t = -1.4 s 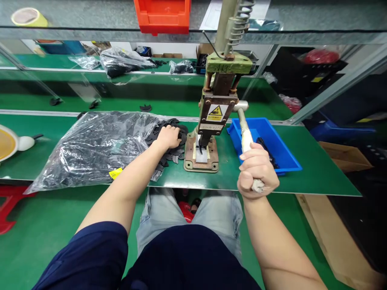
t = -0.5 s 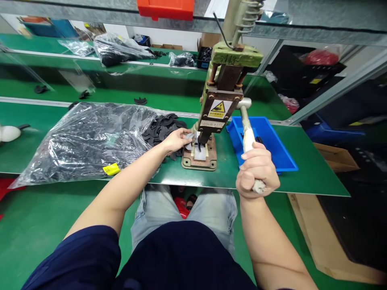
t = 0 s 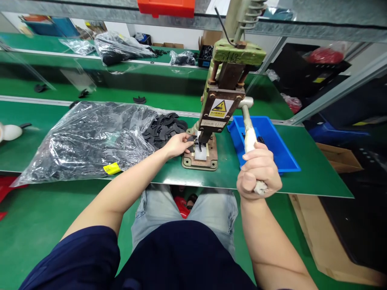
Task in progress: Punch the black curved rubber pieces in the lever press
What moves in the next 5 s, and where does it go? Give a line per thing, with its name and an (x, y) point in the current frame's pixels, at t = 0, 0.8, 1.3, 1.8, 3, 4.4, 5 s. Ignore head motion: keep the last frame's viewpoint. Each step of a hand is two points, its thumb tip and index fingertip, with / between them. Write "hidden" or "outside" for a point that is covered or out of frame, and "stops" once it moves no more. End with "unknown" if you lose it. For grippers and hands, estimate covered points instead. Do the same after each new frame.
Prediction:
tape-wrapped press lever: (251, 143) hidden hidden hidden (251, 141) (321, 88) (324, 87)
black curved rubber piece with clip: (200, 143) (200, 143) (200, 143) (200, 143) (200, 143) (195, 144) (197, 170)
black curved rubber piece: (192, 141) (198, 157) (197, 158) (187, 143) (193, 141) (186, 145) (182, 171)
left hand: (196, 143)/(192, 141) (199, 159)/(200, 161) (197, 159)/(201, 159) (190, 143)/(186, 146) (199, 143)/(189, 141) (194, 140)/(186, 143) (191, 166)/(181, 168)

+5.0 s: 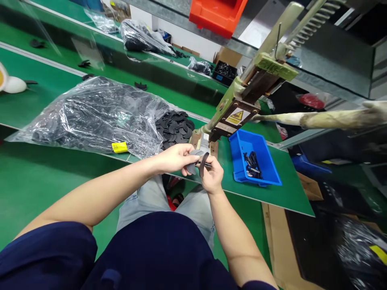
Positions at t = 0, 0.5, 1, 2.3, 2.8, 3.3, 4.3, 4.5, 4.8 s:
black curved rubber piece with clip: (203, 164) (206, 163) (211, 161) (200, 100) stops
small black clip: hidden hidden hidden hidden hidden (262, 161) (226, 177) (226, 174) (212, 144)
left hand: (205, 158)/(194, 159) (200, 157)/(192, 153) (203, 158)/(196, 156) (192, 146)/(187, 145) (190, 167)/(191, 165) (189, 156)/(184, 163) (208, 180)/(211, 173) (207, 176)/(209, 172) (199, 144)/(199, 144)
right hand: (199, 162)/(199, 162) (202, 167)/(201, 165) (204, 166)/(203, 162) (239, 167)/(241, 165) (243, 175)/(245, 170) (261, 159)/(261, 158) (213, 180)/(214, 176) (212, 177)/(212, 174) (307, 144)/(298, 135)

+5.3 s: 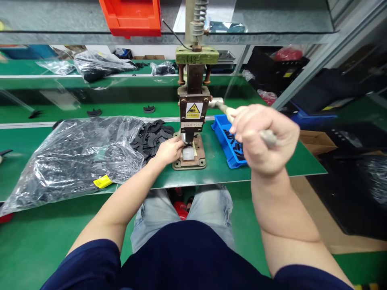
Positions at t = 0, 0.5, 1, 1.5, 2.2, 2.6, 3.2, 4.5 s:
tape-wrapped press lever: (241, 118) (228, 134) stops
black curved rubber piece: hidden hidden hidden (171, 136) (170, 133) (174, 148) (183, 143) (186, 144)
left hand: (182, 147)/(186, 147) (182, 147)/(187, 147) (159, 135)/(161, 129) (172, 143)/(167, 133) (168, 135)/(166, 133) (173, 149)/(171, 150) (186, 141)/(180, 143) (163, 132)/(163, 128)
right hand: (244, 133)/(246, 142) (223, 165)/(229, 170) (216, 168)/(223, 167) (216, 163)/(220, 161) (216, 163)/(220, 160) (216, 163)/(220, 161) (217, 163)/(222, 166) (219, 161)/(223, 165)

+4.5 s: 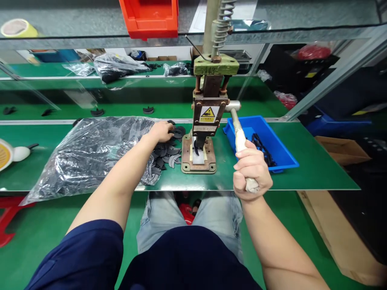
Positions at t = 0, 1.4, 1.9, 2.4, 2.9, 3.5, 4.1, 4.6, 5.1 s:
tape-wrapped press lever: (241, 142) (239, 143) (238, 143) (238, 142) (295, 90) stops
small black clip: (198, 149) (198, 149) (198, 149) (198, 149) (191, 148) (198, 169) (194, 171) hidden hidden
black curved rubber piece: (196, 147) (196, 147) (196, 147) (196, 147) (187, 148) (189, 171) (185, 176) (177, 155) (174, 110)
black curved rubber piece: hidden (189, 144) (189, 144) (190, 147) (182, 149) (184, 168) (186, 172) (179, 153) hidden
left hand: (173, 134)/(173, 130) (194, 146)/(188, 149) (194, 147)/(186, 147) (195, 147)/(188, 149) (188, 147)/(179, 152) (191, 166)/(180, 171) (190, 166)/(180, 166) (184, 151)/(180, 153) (175, 116)/(172, 113)
right hand: (234, 171)/(238, 176) (234, 169)/(238, 175) (235, 170)/(237, 175) (237, 168)/(242, 171) (234, 143)/(243, 131) (191, 170)/(191, 168) (193, 174)/(193, 175) (204, 174)/(202, 165) (243, 169)/(235, 165)

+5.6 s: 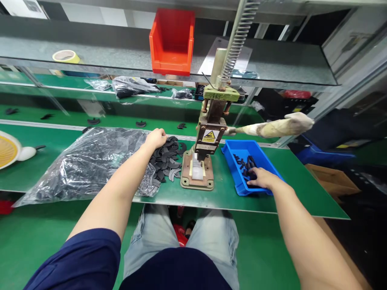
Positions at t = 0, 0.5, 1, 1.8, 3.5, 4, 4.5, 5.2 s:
tape-wrapped press lever: (272, 129) (272, 129) (272, 129) (272, 129) (266, 134) (236, 161) stops
small black clip: hidden hidden (246, 170) (255, 166) (196, 164) stops
left hand: (167, 137)/(165, 137) (183, 145)/(177, 139) (181, 160)/(183, 156) (174, 153)/(171, 154) (191, 166)/(193, 166) (192, 166)/(196, 167) (168, 149)/(166, 145) (186, 154)/(179, 158)
right hand: (247, 184)/(248, 173) (247, 182)/(245, 177) (244, 174)/(245, 172) (253, 168)/(253, 166) (295, 129)/(275, 120) (228, 187)/(236, 195) stops

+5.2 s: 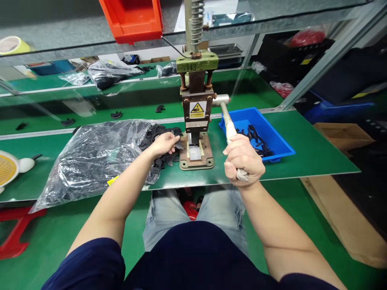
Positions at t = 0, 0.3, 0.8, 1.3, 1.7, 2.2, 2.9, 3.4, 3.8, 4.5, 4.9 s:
tape-wrapped press lever: (232, 134) (232, 133) (233, 133) (232, 132) (230, 132) (230, 132) (229, 132) (228, 133) (226, 132) (226, 132) (273, 70)
black curved rubber piece: (180, 142) (189, 144) (190, 146) (192, 146) (192, 145) (192, 145) (192, 145) (192, 145) (192, 145) (192, 145) (187, 146)
black curved rubber piece: hidden hidden hidden hidden hidden (171, 158) (176, 145) (185, 143) (186, 142) (186, 147) (180, 148)
left hand: (181, 136)/(174, 141) (193, 141)/(186, 145) (193, 143)/(188, 144) (196, 144)/(192, 144) (171, 153)/(166, 154) (173, 162)/(168, 162) (180, 149)/(174, 142) (189, 143)/(183, 145) (189, 143)/(184, 145) (192, 143)/(186, 145) (186, 143)/(178, 147)
right hand: (224, 163)/(231, 169) (224, 164)/(230, 171) (221, 164)/(226, 162) (223, 161)/(228, 165) (223, 159)/(228, 164) (223, 159)/(228, 164) (223, 159)/(228, 163) (223, 158)/(228, 162) (223, 158)/(228, 162) (223, 158)/(229, 162) (243, 112)/(266, 80)

